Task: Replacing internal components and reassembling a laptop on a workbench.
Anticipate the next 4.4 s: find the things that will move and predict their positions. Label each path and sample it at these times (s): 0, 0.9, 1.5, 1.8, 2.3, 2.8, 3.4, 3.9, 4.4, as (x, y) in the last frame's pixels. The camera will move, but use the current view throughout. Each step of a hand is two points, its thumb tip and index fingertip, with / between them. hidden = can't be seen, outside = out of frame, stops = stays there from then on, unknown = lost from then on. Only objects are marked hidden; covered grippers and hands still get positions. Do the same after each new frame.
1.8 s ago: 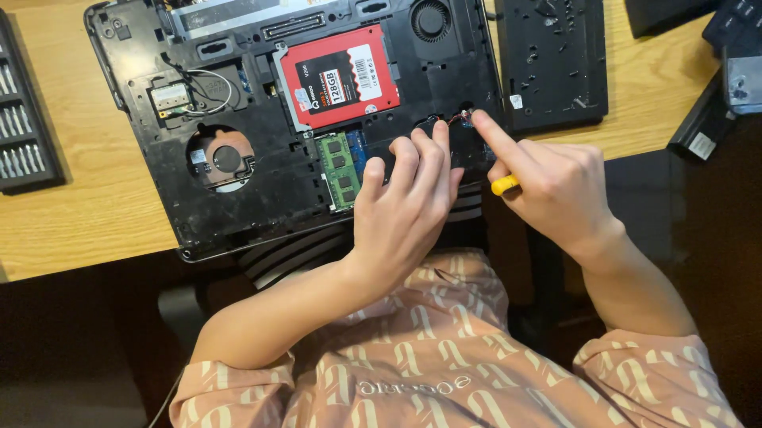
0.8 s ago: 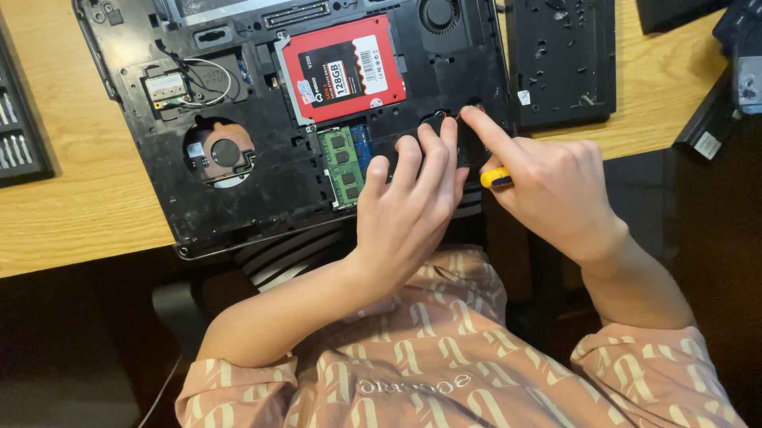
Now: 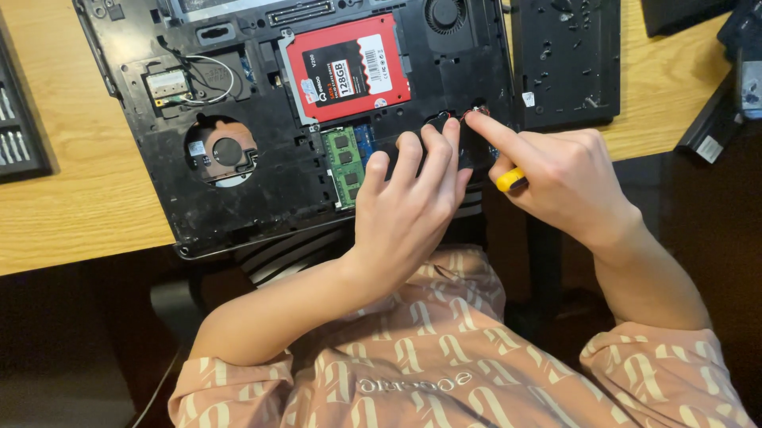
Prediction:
yellow and blue screwdriver: (511, 180) (503, 174) (492, 168) (515, 156) (600, 169) (543, 166) (548, 162) (571, 162) (536, 175)
right hand: (498, 161)/(473, 116) (509, 162)/(467, 106) (501, 157)/(474, 103) (504, 156)/(473, 100) (556, 146)/(526, 102) (515, 137)/(505, 130) (522, 133)/(505, 130) (556, 124)/(530, 126) (510, 140)/(500, 139)

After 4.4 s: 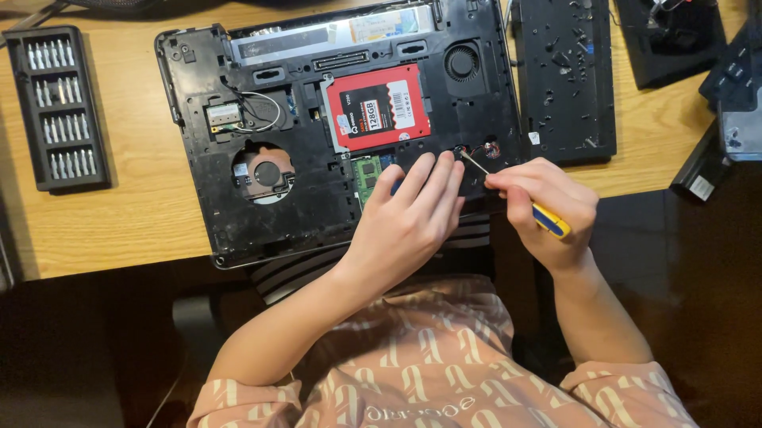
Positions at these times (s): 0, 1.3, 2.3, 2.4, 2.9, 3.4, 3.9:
yellow and blue screwdriver: (533, 209) (556, 195) (491, 151) (485, 153) (490, 150) (638, 139) (630, 146)
left hand: (454, 200)/(451, 161) (443, 202)/(444, 169) (438, 203)/(438, 177) (439, 202)/(437, 176) (441, 202)/(439, 178) (383, 248)/(393, 211) (340, 255)/(311, 213)
right hand: (510, 178)/(501, 177) (535, 177)/(513, 177) (476, 157)/(491, 142) (469, 156)/(486, 141) (474, 155)/(491, 140) (628, 147)/(652, 128) (579, 186)/(573, 172)

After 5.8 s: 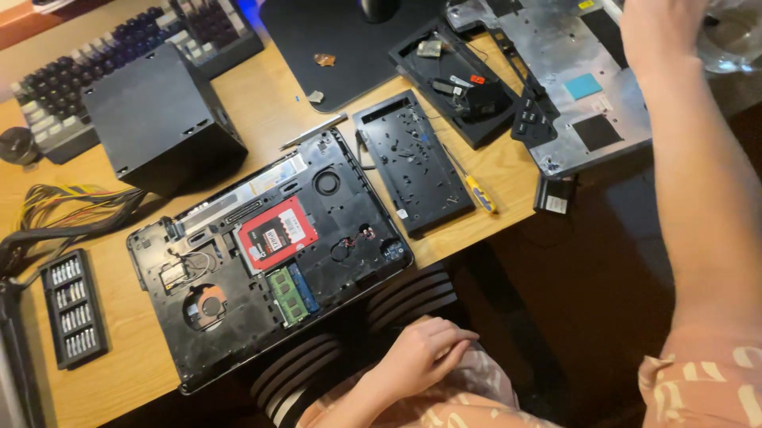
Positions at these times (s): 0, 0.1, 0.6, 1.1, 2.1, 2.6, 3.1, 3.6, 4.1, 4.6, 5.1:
silver laptop optical drive: hidden hidden (477, 162) (315, 275) (327, 311) (323, 313) (356, 334) (367, 359) (348, 366) (348, 390) (345, 378)
left hand: (462, 343)/(468, 335) (465, 338)/(473, 330) (361, 279)/(379, 222) (262, 324)/(255, 275) (278, 323)/(300, 297) (270, 329)/(292, 287) (309, 384)/(308, 331) (354, 427)/(357, 389) (342, 418)/(346, 372) (345, 425)/(345, 375) outside/(345, 378)
right hand: (655, 5)/(649, 3) (662, 10)/(658, 6) (521, 233)/(499, 208) (369, 297)/(353, 273) (388, 327)/(395, 252) (390, 319)/(392, 267) (395, 260)/(367, 247) (394, 282)/(362, 270) (423, 338)/(379, 323) (423, 375)/(380, 368) (417, 356)/(382, 344)

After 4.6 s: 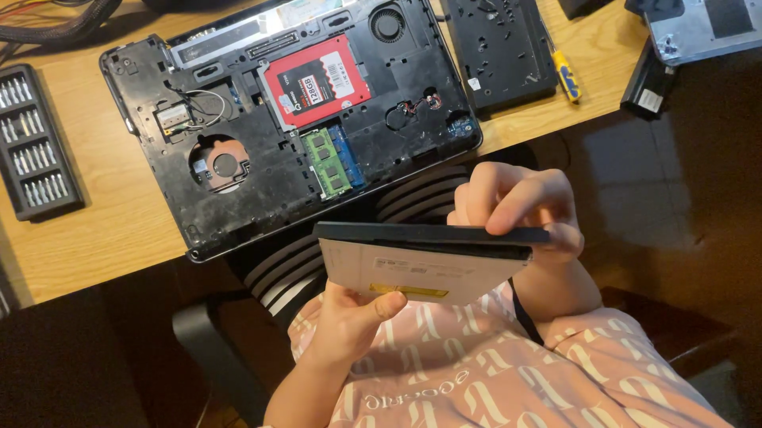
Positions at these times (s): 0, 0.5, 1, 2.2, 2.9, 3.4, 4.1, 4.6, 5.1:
left hand: (400, 300)/(394, 255) (397, 302)/(396, 257) (385, 311)/(388, 275) (393, 303)/(397, 263) (398, 298)/(396, 256) (397, 299)/(398, 255) (377, 308)/(387, 265) (359, 296)/(391, 244) (365, 290)/(411, 245)
right hand: (556, 236)/(496, 230) (541, 219)/(493, 207) (529, 196)/(489, 178) (537, 207)/(492, 205) (548, 234)/(497, 227) (544, 234)/(495, 225) (526, 193)/(490, 188) (518, 244)/(500, 214) (493, 257)/(481, 229)

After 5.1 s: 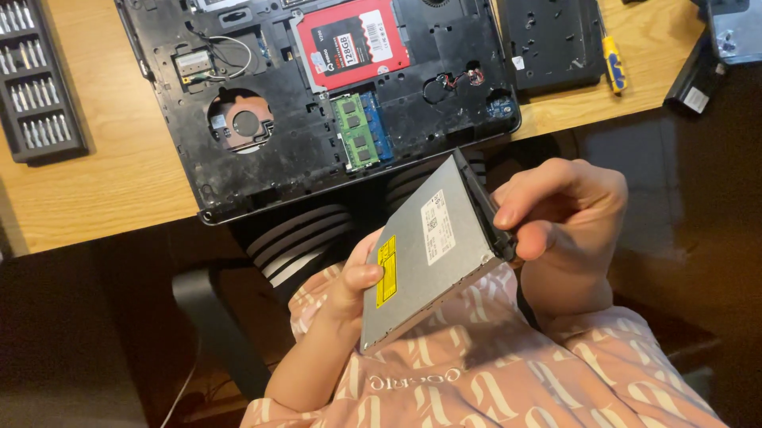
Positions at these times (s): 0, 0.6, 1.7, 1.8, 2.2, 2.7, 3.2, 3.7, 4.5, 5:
silver laptop optical drive: (431, 250) (422, 253) (411, 293) (415, 281) (422, 256) (424, 252) (434, 243) (451, 246) (453, 211) (424, 230)
left hand: (378, 268)/(425, 225) (383, 308)/(364, 226) (403, 356)/(357, 284) (395, 334)/(355, 278) (395, 294)/(385, 242) (399, 291)/(394, 239) (398, 294)/(394, 247) (411, 293)/(405, 241) (433, 274)/(415, 227) (399, 244)/(384, 189)
right hand: (534, 247)/(517, 216) (568, 232)/(540, 200) (545, 198)/(514, 192) (558, 203)/(520, 194) (569, 251)/(526, 216) (564, 250)/(527, 234) (557, 200)/(533, 190) (586, 236)/(556, 213) (507, 185)/(547, 150) (433, 193)/(422, 161)

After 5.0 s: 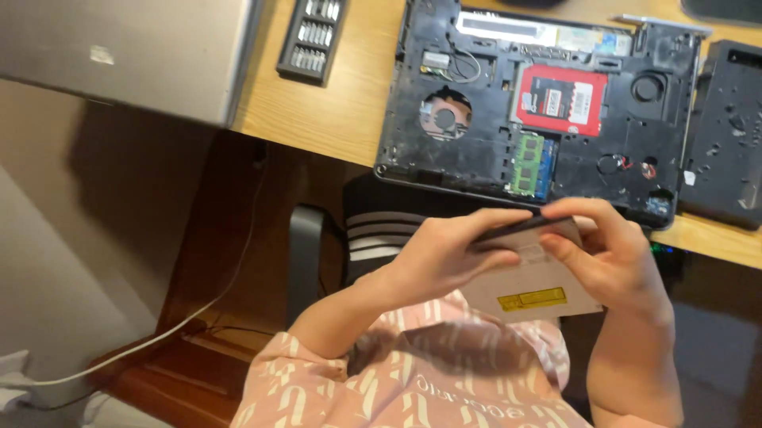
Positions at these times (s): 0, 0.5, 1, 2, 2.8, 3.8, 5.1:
silver laptop optical drive: (532, 269) (329, 104) (348, 86) (445, 111) (332, 84) (340, 93) (356, 94)
left hand: (513, 266)/(523, 216) (285, 104)/(272, 81) (296, 77)/(285, 56) (360, 129)/(362, 103) (265, 81)/(264, 61) (283, 91)/(280, 72) (309, 94)/(307, 71)
right hand: (551, 244)/(553, 213) (664, 144)/(652, 144) (662, 126)/(654, 119) (500, 147)/(538, 99) (720, 141)/(712, 122) (634, 149)/(656, 115) (642, 144)/(660, 108)

